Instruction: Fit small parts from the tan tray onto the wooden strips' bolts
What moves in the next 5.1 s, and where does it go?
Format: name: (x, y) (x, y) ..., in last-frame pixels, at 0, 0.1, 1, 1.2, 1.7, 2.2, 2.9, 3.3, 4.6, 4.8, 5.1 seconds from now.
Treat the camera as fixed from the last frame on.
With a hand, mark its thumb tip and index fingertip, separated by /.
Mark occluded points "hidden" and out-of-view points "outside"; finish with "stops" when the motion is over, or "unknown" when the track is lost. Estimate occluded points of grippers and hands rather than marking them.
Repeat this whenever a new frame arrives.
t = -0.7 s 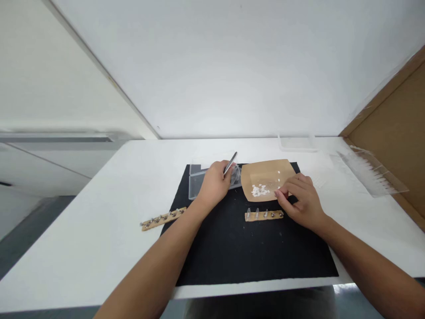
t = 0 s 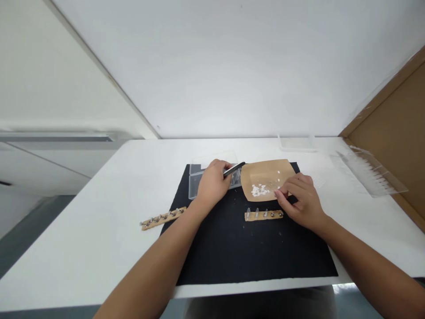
black nail file: (231, 169) (230, 169) (249, 190) (250, 191) (251, 196) (250, 195) (250, 201) (232, 170) (267, 190) (268, 188) (267, 182)
small clear nail tip: hidden hidden (269, 193) (270, 194) (272, 196) (269, 199) (270, 199) (273, 195) (284, 188) (284, 185) (287, 185)
left hand: (229, 172)/(232, 170) (232, 169)/(233, 168) (271, 194)/(267, 196) (271, 196)/(267, 197) (270, 196)/(274, 195) (267, 195)/(270, 195) (268, 194)/(273, 195) (231, 169)/(235, 163) (263, 193)/(257, 185) (259, 192)/(258, 190) (254, 186)/(256, 187)
right hand: (278, 191)/(286, 200) (278, 190)/(286, 200) (271, 197)/(270, 192) (272, 198)/(271, 197) (273, 199)/(272, 195) (272, 204)/(272, 202) (274, 201)/(274, 203) (277, 196)/(277, 195) (285, 190)/(286, 190) (286, 188)/(286, 187) (290, 188)/(291, 186)

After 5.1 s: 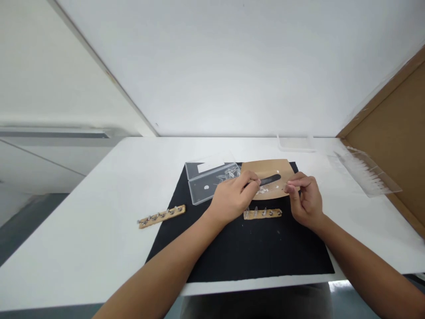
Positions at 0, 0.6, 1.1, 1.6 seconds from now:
left hand: (253, 184)/(255, 186) (258, 184)/(261, 176) (261, 184)/(256, 182) (260, 185)/(259, 181)

